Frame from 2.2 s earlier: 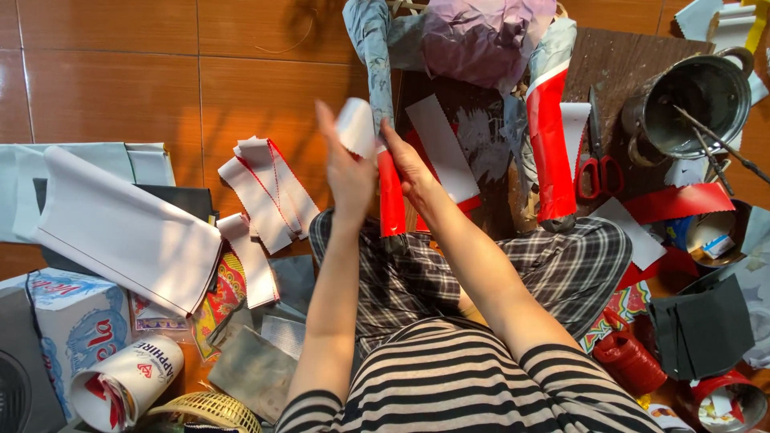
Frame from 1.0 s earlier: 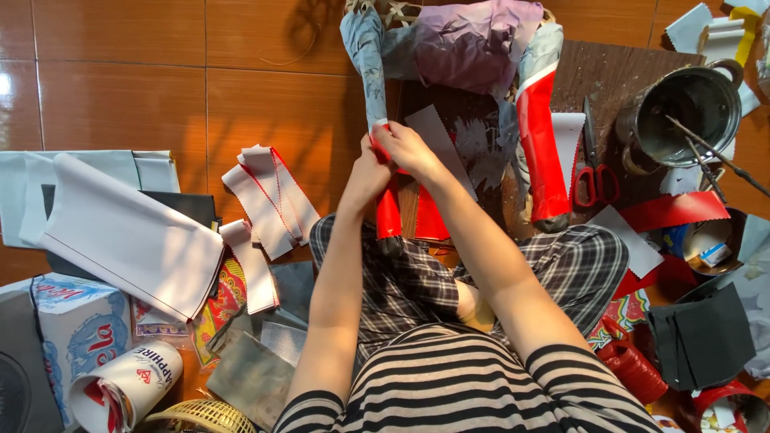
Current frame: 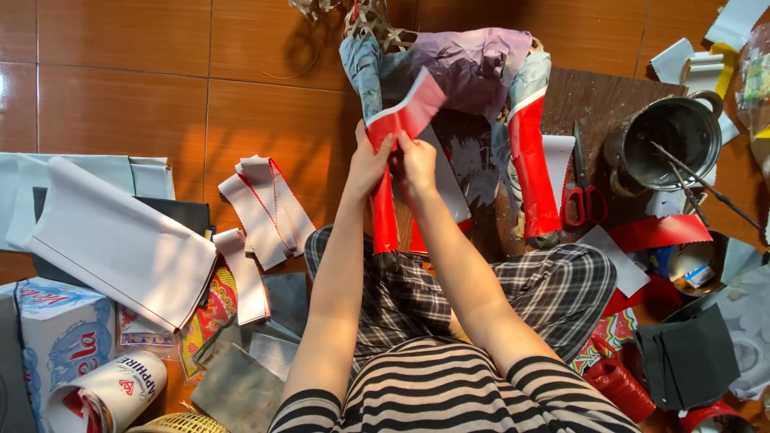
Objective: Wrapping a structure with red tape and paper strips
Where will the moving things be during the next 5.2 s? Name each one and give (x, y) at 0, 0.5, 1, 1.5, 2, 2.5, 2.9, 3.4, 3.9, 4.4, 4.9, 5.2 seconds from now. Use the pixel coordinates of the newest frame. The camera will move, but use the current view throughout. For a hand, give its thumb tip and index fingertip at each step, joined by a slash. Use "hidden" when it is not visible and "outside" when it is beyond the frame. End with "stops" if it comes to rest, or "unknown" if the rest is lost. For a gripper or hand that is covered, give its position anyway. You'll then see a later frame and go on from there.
red paper strip with white back: (403, 114) (377, 137) (357, 114) (370, 112) (370, 107) (372, 118) (370, 115) (367, 119) (374, 107) (377, 117) stops
glue brush stick: (688, 192) (688, 192) (688, 192) (688, 192) (674, 161) (619, 175) (514, 146) (401, 152) (534, 183) (603, 182) (664, 180) (664, 180)
left hand: (388, 131)/(363, 118) (397, 146)/(370, 116) (363, 109)/(315, 83) (376, 110)/(354, 74) (382, 111)/(366, 81) (370, 106)/(369, 89) (355, 108)/(354, 91) (345, 112)/(351, 98) (319, 104)/(355, 87) (336, 100)/(376, 89) (327, 98)/(355, 84) (394, 135)/(362, 110)
right hand: (403, 133)/(404, 147) (370, 123)/(372, 132) (364, 102)/(364, 94) (643, 146)/(630, 142) (656, 174)/(655, 173) (606, 206)/(598, 201) (503, 183)/(503, 176) (422, 169)/(410, 155) (530, 186)/(519, 158) (585, 124)/(594, 112) (383, 96)/(390, 108) (386, 100)/(392, 114)

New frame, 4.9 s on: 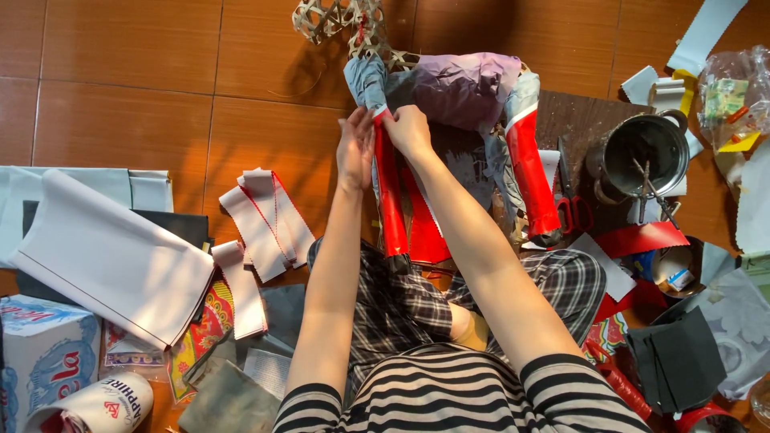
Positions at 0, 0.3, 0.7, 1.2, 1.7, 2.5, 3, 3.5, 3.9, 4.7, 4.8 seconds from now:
paper-covered bamboo horse frame: (455, 91) (459, 90) (458, 91) (462, 90) (486, 49) (353, 121) (357, 117) (364, 119) (348, 115) (416, 126) (416, 126)
red paper strip with white back: (381, 129) (382, 134) (379, 137) (382, 133) (412, 47) hidden hidden hidden hidden hidden hidden
black paper square: hidden hidden hidden hidden hidden (671, 356) (673, 360) (674, 346) (755, 373) (468, 259) (474, 247)
left hand: (335, 116)/(361, 104) (399, 152)/(366, 129) (394, 158)/(366, 132) (362, 176)/(346, 166) (399, 192)/(395, 176) (383, 205)/(365, 182) (346, 206)/(354, 201) (363, 231)/(368, 229) (390, 255)/(389, 247) (438, 257)/(431, 250) (415, 249)/(414, 236)
right hand: (386, 116)/(392, 128) (389, 120)/(394, 133) (393, 132)/(379, 153) (410, 122)/(382, 126) (438, 158)/(427, 165) (645, 348)/(648, 352) (662, 348)/(661, 352) (697, 367)/(699, 371) outside (488, 257)/(481, 235) (487, 242)/(483, 223)

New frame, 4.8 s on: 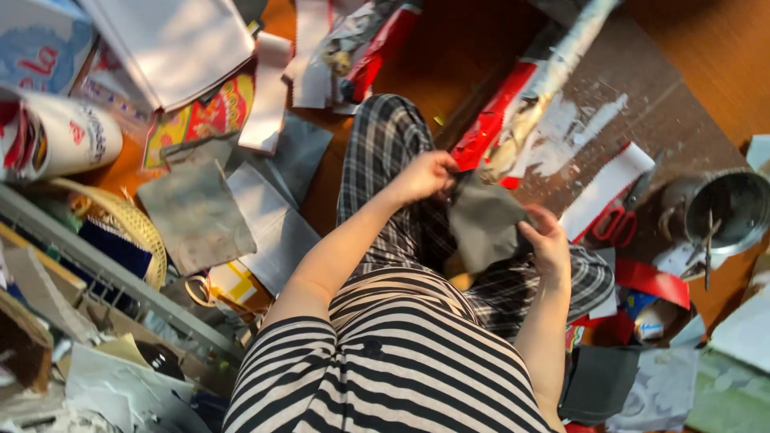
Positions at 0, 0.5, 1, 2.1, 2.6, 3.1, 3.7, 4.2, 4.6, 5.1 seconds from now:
paper-covered bamboo horse frame: (568, 54) (568, 54) (568, 54) (568, 54) (568, 54) (568, 54) (568, 54) (568, 54) outside outside
black paper square: (487, 220) (521, 169) (521, 169) (521, 169) (519, 180) (501, 195) (480, 180) (479, 150) (488, 160) (488, 162)
long red paper strip with white back: hidden hidden (245, 74) (560, 346) (621, 345) stops
long white-backed paper strip: hidden hidden (243, 73) (561, 346) (635, 351) stops
left hand: (450, 184)/(458, 171) (251, 143)/(241, 123) (235, 106)/(234, 99) (467, 259)/(496, 257) (455, 193)/(466, 185) (473, 180)/(470, 184) (464, 163)/(472, 171) (486, 168)/(488, 158) (519, 154)/(504, 126) (523, 134)/(488, 93)
right hand: (515, 225)/(525, 206) (525, 183)/(537, 175) (483, 176)/(482, 165) outside (535, 209)/(564, 219) (525, 219)/(547, 194) (527, 206)/(547, 185) (524, 172)/(533, 168) (530, 144)/(555, 130) (523, 136)/(550, 111)

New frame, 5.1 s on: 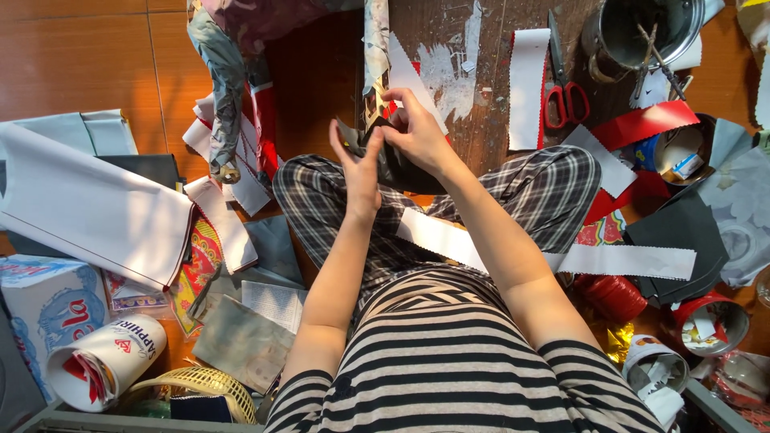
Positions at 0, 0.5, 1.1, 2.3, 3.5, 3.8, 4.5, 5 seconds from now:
paper-covered bamboo horse frame: (271, 17) (275, 21) (281, 25) (280, 20) (252, 37) (244, 30) outside outside
long red paper strip with white back: (556, 260) (556, 260) (556, 260) (556, 260) (419, 236) (446, 217) (688, 85) (650, 159)
left hand: (381, 131)/(336, 122) (394, 128)/(363, 103) (417, 138)/(401, 123) (407, 130)/(397, 119) (383, 105)/(403, 130) (385, 106)/(401, 128) (383, 122)/(401, 126) (376, 118)/(395, 126)
right hand: (383, 132)/(383, 97) (385, 123)/(376, 90) (407, 160)/(414, 164) (399, 157)/(401, 128) (440, 244)/(442, 204) (470, 192)/(468, 186) outside (594, 30)/(603, 26)

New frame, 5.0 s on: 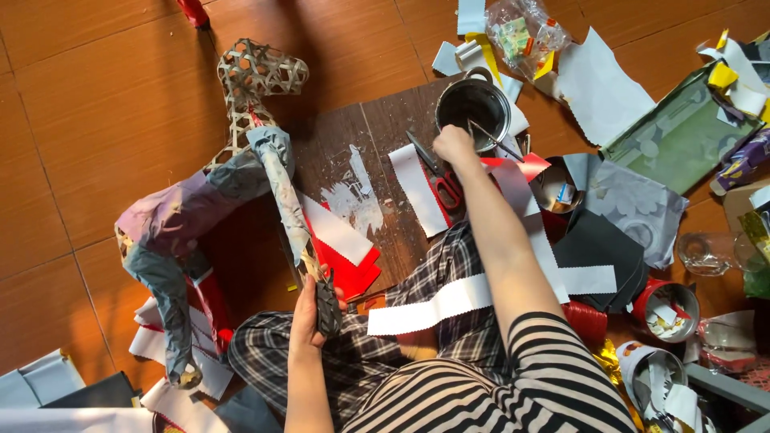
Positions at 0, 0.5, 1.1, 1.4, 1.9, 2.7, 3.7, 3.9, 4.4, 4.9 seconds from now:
paper-covered bamboo horse frame: (192, 207) (201, 208) (202, 209) (191, 216) (191, 216) (198, 213) (212, 216) (209, 220) (197, 230) (181, 226)
black paper square: (327, 308) (327, 308) (327, 308) (326, 309) (326, 309) hidden (347, 301) (343, 311) (343, 316) (343, 320)
long red paper strip with white back: (523, 210) (424, 238) (394, 233) (369, 244) (370, 257) (381, 251) (304, 300) (266, 289) (331, 236) (362, 241)
left hand: (305, 275)/(325, 273) (284, 269)/(314, 270) (294, 289)/(298, 292) (293, 288)/(292, 286) (298, 291)/(304, 298) (343, 275)/(316, 267) (326, 289)/(272, 289) (252, 257)/(208, 254) (328, 270)/(290, 265) (334, 276)/(312, 270)
right hand: (438, 145)/(443, 138) (325, 316)/(304, 292) (326, 312)/(314, 288) (359, 275)/(353, 291) (340, 283)/(350, 283) (349, 277)/(349, 285) (325, 266)/(329, 254) (316, 290)/(330, 238) (330, 264)/(331, 272) (375, 250)/(376, 268)

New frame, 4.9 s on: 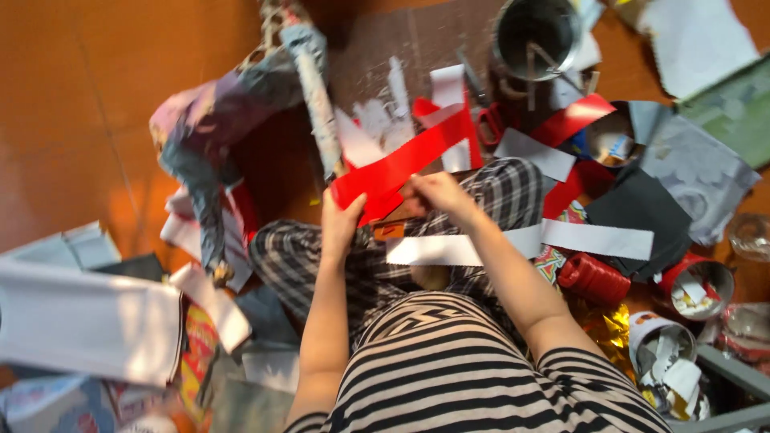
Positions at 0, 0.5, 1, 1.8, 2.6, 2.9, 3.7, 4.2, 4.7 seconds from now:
paper-covered bamboo horse frame: (219, 111) (227, 120) (220, 135) (228, 131) (217, 126) (223, 130) (219, 131) (216, 133) (222, 131)
black paper square: (366, 240) (365, 244) (366, 251) (367, 264) (359, 267) (366, 270) stops
long red paper strip with white back: (403, 160) (389, 186) (347, 130) (312, 187) (363, 157) (328, 180) (345, 152) (346, 201) (345, 200)
left hand: (365, 194)/(343, 185) (347, 206)/(306, 192) (382, 175)/(362, 154) (331, 184)/(290, 169) (359, 184)/(327, 166) (367, 180)/(324, 154) (345, 150)/(330, 146) (351, 159)/(318, 143) (310, 141)/(323, 139)
right hand: (411, 176)/(408, 195) (342, 188)/(342, 180) (363, 194)/(357, 197) (331, 164)/(321, 178) (364, 174)/(367, 192) (330, 147)/(320, 152) (358, 150)/(363, 160) (319, 141)/(325, 145) (360, 132)/(367, 115)

